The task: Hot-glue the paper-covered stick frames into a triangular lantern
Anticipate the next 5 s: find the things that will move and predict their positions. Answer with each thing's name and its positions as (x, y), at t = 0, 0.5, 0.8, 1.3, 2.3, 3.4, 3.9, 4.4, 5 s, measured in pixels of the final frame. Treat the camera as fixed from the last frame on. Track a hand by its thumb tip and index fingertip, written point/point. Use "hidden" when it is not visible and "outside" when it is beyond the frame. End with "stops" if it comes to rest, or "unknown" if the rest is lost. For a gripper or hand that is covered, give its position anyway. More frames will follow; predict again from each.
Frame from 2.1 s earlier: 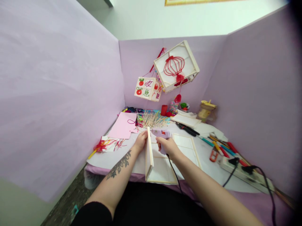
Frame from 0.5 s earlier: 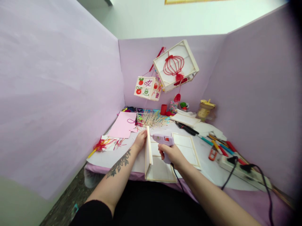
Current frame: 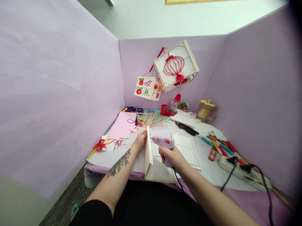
lilac hot glue gun: (166, 144) (168, 148) (169, 151) (170, 154) (174, 165) (192, 157) (203, 138) (200, 140) (200, 140)
right hand: (159, 150)/(162, 157) (160, 155)/(164, 163) (161, 157)/(163, 163) (162, 159)/(165, 167) (165, 173)/(168, 180) (186, 159)/(180, 164) (206, 142)/(205, 139) (189, 147)/(193, 144) (188, 139)/(189, 133)

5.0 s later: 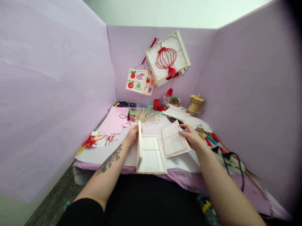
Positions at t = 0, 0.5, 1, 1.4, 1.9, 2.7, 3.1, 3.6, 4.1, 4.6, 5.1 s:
single paper-covered stick frame: (175, 139) hidden (158, 150) (156, 152) (155, 152) (156, 149) (157, 148) (158, 151) (157, 149) (158, 152) (158, 153)
right hand: (178, 132)/(179, 127) (170, 131)/(172, 129) (164, 135)/(166, 134) (159, 135)/(161, 135) (156, 136)/(158, 134) (153, 137)/(158, 134) (157, 134)/(163, 131) (161, 134)/(168, 132) (156, 136)/(162, 133) (154, 136)/(159, 134) (154, 137)/(158, 134)

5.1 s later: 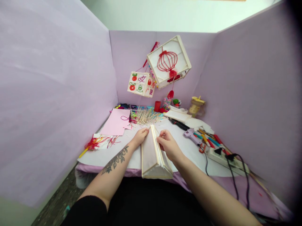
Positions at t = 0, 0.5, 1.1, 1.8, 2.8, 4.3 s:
joined pair of paper-covered stick frames: (150, 154) (149, 153) (149, 153) (151, 153) (151, 145) (151, 150)
single paper-covered stick frame: (162, 154) (162, 153) (162, 153) (164, 153) (163, 146) (163, 148)
left hand: (150, 129)/(148, 135) (149, 128)/(151, 133) (150, 128)/(151, 133) (146, 140)/(149, 129) (153, 169)/(156, 154) (151, 162)/(149, 143)
right hand: (157, 139)/(161, 135) (154, 126)/(154, 127) (154, 126)/(155, 130) (172, 141)/(165, 131) (164, 168)/(165, 154) (170, 163)/(164, 145)

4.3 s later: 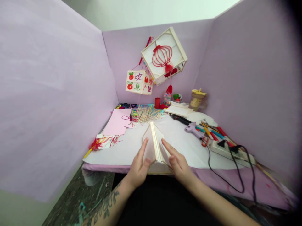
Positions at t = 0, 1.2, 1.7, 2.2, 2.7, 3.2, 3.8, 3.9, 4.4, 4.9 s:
joined pair of paper-covered stick frames: (150, 148) (148, 141) (148, 141) (149, 149) (148, 145) (147, 145) (147, 151) stops
single paper-covered stick frame: (160, 144) (159, 140) (161, 143) (162, 147) (159, 142) (157, 141) (159, 151) stops
left hand: (150, 159)/(148, 141) (154, 146)/(154, 136) (154, 147)/(155, 136) (148, 158)/(145, 138) (152, 164)/(148, 145) (152, 166)/(146, 145) (149, 132)/(148, 125) stops
right hand: (168, 158)/(162, 142) (159, 149)/(154, 138) unknown

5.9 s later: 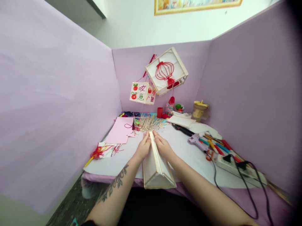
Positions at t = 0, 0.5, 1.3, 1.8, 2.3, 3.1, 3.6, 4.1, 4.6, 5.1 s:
joined pair of paper-covered stick frames: (150, 163) (150, 163) (150, 164) (151, 164) (152, 165) (152, 165) (150, 151) (150, 150) (150, 151) (150, 154)
single paper-covered stick frame: (163, 163) (162, 163) (163, 163) (163, 164) (162, 164) (161, 163) (160, 150) (160, 149) (161, 151) (162, 154)
left hand: (151, 136)/(150, 130) (151, 137)/(151, 130) (151, 139)/(150, 132) (151, 138)/(151, 131) (151, 150)/(152, 142) (152, 151)/(153, 142) (154, 167)/(154, 151) (156, 169)/(157, 154) (159, 176)/(153, 158) (155, 175)/(155, 165)
right hand: (153, 136)/(151, 131) (153, 136)/(150, 131) (155, 138)/(152, 132) (154, 138)/(151, 133) (159, 150)/(154, 142) (158, 150)/(152, 144) (163, 168)/(159, 151) (162, 173)/(158, 154) (164, 176)/(162, 157) (165, 177)/(161, 171)

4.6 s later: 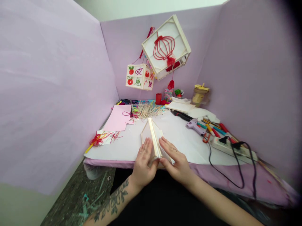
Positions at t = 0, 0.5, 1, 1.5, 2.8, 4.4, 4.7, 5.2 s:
joined pair of paper-covered stick frames: (148, 136) (147, 139) (147, 139) (148, 143) (151, 144) (153, 125) stops
single paper-covered stick frame: (159, 136) (159, 139) (159, 139) (161, 142) (156, 147) (156, 126) stops
left hand: (156, 159)/(151, 143) (153, 158)/(152, 150) (152, 159)/(152, 151) (149, 160)/(146, 145) (145, 170)/(142, 162) (147, 136)/(144, 130) (148, 138)/(144, 139) (148, 136)/(145, 137)
right hand: (161, 159)/(160, 142) (162, 160)/(158, 155) (161, 160)/(157, 158) (171, 152)/(168, 146) (174, 143)/(175, 144) (186, 122)/(193, 116) (190, 130)/(194, 125) (191, 125)/(190, 127)

